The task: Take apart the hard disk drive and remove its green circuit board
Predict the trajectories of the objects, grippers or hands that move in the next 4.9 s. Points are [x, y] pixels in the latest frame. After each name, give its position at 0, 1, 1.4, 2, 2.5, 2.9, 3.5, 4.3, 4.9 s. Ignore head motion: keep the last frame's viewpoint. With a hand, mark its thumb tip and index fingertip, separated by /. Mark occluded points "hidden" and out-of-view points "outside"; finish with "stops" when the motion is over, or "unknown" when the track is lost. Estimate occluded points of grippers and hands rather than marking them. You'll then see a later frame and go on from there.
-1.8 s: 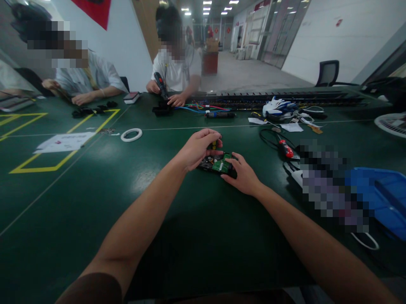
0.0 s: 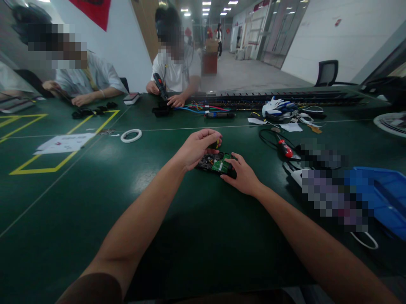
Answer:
black and yellow screwdriver: [214, 144] [211, 143] [208, 141] [207, 141] [207, 141] [208, 140] [208, 140] [209, 140] [210, 142]
left hand: [220, 133]/[221, 137] [213, 134]/[219, 137] [212, 133]/[216, 134] [211, 132]/[215, 134] [211, 132]/[215, 133] [211, 129]/[215, 133] [212, 129]/[211, 132] [212, 131]/[213, 131] [216, 132]/[219, 134]

